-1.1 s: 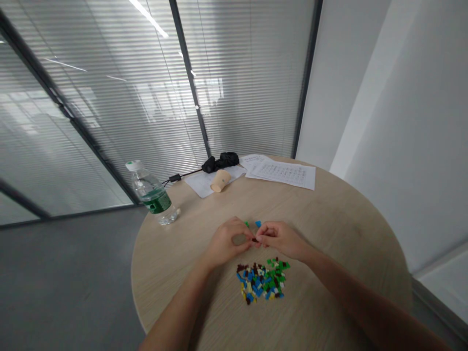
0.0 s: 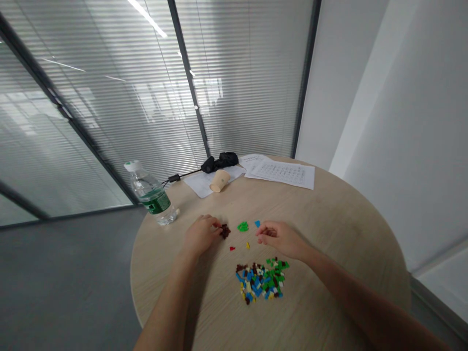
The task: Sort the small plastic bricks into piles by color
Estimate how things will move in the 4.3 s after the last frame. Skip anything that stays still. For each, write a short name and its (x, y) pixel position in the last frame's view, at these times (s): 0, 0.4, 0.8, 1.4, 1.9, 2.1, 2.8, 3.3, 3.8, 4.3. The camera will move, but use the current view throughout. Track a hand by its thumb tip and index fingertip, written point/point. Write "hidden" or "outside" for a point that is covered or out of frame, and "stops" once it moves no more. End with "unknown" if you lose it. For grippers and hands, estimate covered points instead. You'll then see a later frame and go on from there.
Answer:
small green brick: (269, 261) (269, 261) (267, 260) (259, 238) (256, 238) (243, 226) (242, 226) hidden hidden hidden
small green brick: hidden hidden hidden hidden hidden hidden hidden (272, 262) (273, 260) (261, 234)
left hand: (219, 229)/(220, 230) (222, 225)/(222, 227) (231, 227)/(233, 229) (257, 240)/(256, 243) (254, 239)/(254, 243) (242, 227)/(242, 230) (238, 227)/(240, 226) (232, 221)/(234, 221) (234, 222)/(237, 222) (263, 240)/(262, 234)
right hand: (259, 240)/(257, 239) (270, 256)/(265, 257) (273, 259)/(267, 264) (262, 238)/(261, 240) (260, 240)/(257, 240) (264, 232)/(258, 230) (266, 239)/(263, 240) (278, 259)/(271, 261) (277, 255)/(275, 259) (262, 236)/(263, 237)

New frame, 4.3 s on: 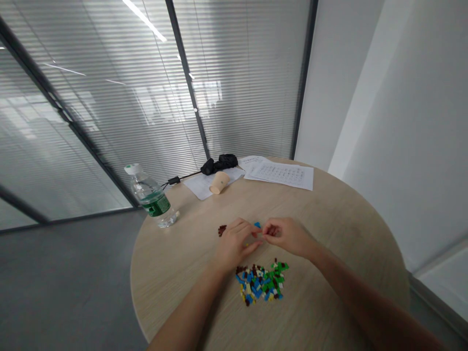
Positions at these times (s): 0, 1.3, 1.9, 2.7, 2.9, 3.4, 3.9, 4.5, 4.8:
small green brick: (261, 235) (242, 229) hidden hidden hidden hidden hidden hidden hidden
small brown brick: (254, 266) (254, 266) (254, 267) (253, 268) (253, 269) (259, 241) (258, 240) (225, 229) hidden
left hand: (262, 242)/(262, 235) (240, 228)/(243, 228) (234, 222)/(236, 223) (233, 223)/(235, 223) (234, 222)/(236, 223) (248, 236)/(251, 234) (260, 241)/(259, 242) (224, 227)/(222, 228) (224, 229)/(222, 230)
right hand: (262, 237)/(263, 238) (264, 240)/(260, 241) (256, 264)/(249, 269) (257, 269)/(250, 272) (257, 269)/(251, 273) (260, 245)/(258, 244) (258, 241)/(261, 236) (261, 235)/(260, 233) (261, 237)/(260, 236)

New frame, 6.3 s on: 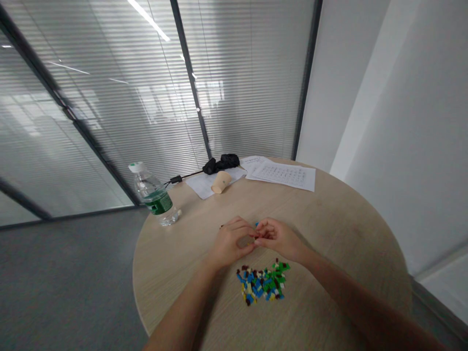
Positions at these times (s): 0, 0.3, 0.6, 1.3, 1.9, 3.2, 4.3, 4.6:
small brown brick: (256, 237) (248, 231) (226, 227) hidden hidden hidden hidden hidden
small brown brick: (277, 260) (277, 260) (277, 260) (277, 260) (277, 259) (223, 226) hidden hidden
left hand: (257, 242)/(260, 239) (248, 233)/(250, 231) (224, 224)/(224, 223) (226, 228)/(225, 228) (226, 222)/(226, 223) (221, 225)/(222, 228) (226, 223)/(228, 224) (228, 225)/(230, 224)
right hand: (254, 244)/(257, 232) (257, 236)/(257, 229) (259, 236)/(258, 231) (261, 241)/(259, 239) (280, 259)/(275, 265) (262, 236)/(261, 233) (249, 269)/(240, 271) (252, 267)/(247, 270)

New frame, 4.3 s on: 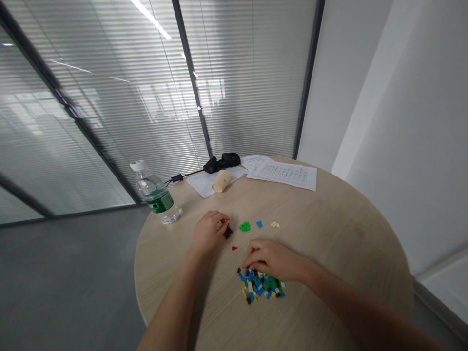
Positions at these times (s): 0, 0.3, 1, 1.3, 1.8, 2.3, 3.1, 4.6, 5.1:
small brown brick: (244, 266) (249, 264) (257, 241) (257, 238) (225, 225) hidden hidden hidden hidden
small brown brick: (239, 270) (239, 270) (239, 270) (239, 270) (239, 270) (239, 270) (237, 269) (256, 233) (226, 227)
left hand: (226, 222)/(228, 222) (228, 224)/(231, 223) (256, 248)/(259, 243) (257, 239)/(259, 240) (223, 222)/(224, 226) (222, 225)/(224, 227) (223, 220)/(224, 221) (256, 234)/(256, 233) (226, 223)/(226, 225)
right hand: (250, 267)/(241, 270) (252, 266)/(248, 269) (256, 244)/(258, 235) (256, 241)/(256, 233) (260, 233)/(259, 230) (261, 232)/(259, 230) (239, 268)/(234, 272) (254, 235)/(258, 236) (259, 232)/(257, 227)

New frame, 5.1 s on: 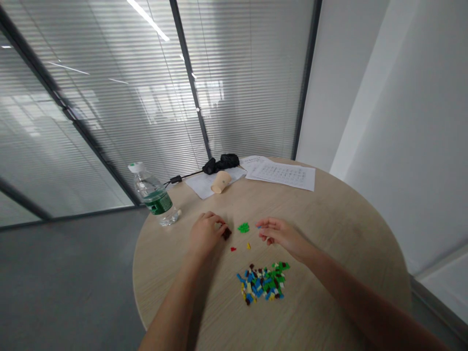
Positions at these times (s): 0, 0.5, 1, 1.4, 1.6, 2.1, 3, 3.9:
small brown brick: (252, 266) (252, 266) (249, 266) (257, 239) (257, 237) (253, 238) (224, 226) hidden
left hand: (225, 225)/(225, 226) (224, 226)/(224, 228) (228, 222)/(230, 224) (252, 237)/(252, 240) (257, 238)/(256, 241) (256, 240)/(256, 244) (223, 226)/(220, 229) (221, 220)/(222, 222)
right hand: (258, 233)/(256, 228) (257, 237)/(254, 234) (251, 268)/(246, 270) (258, 241)/(255, 243) (258, 239)/(257, 239) (256, 243)/(253, 240) (261, 239)/(255, 240) (253, 271)/(245, 270)

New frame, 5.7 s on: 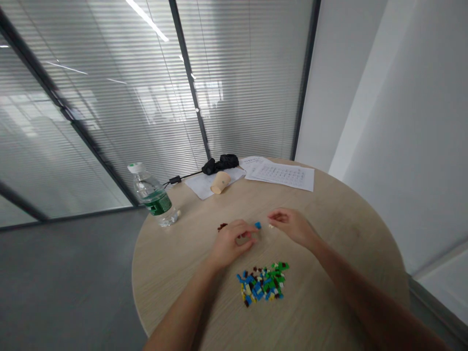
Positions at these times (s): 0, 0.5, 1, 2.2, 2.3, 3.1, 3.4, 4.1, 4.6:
small brown brick: (255, 268) (255, 268) (255, 268) (224, 226) (224, 226) hidden hidden hidden hidden
small green brick: hidden hidden hidden (279, 264) (279, 264) (278, 264) (277, 264) (259, 239) (259, 243)
left hand: (255, 240)/(259, 233) (254, 247)/(259, 246) (254, 266)/(257, 264) (222, 226)/(221, 230) (222, 226)/(221, 230) (220, 225)/(219, 228) (223, 223)/(222, 227) (256, 244)/(254, 247) (257, 247)/(254, 249)
right hand: (267, 222)/(267, 220) (274, 223)/(274, 223) (276, 221)/(274, 220) (268, 229)/(265, 232) (267, 232)/(264, 235) (284, 269)/(278, 268) (284, 268)/(279, 269) (265, 241)/(264, 243) (263, 243)/(262, 245)

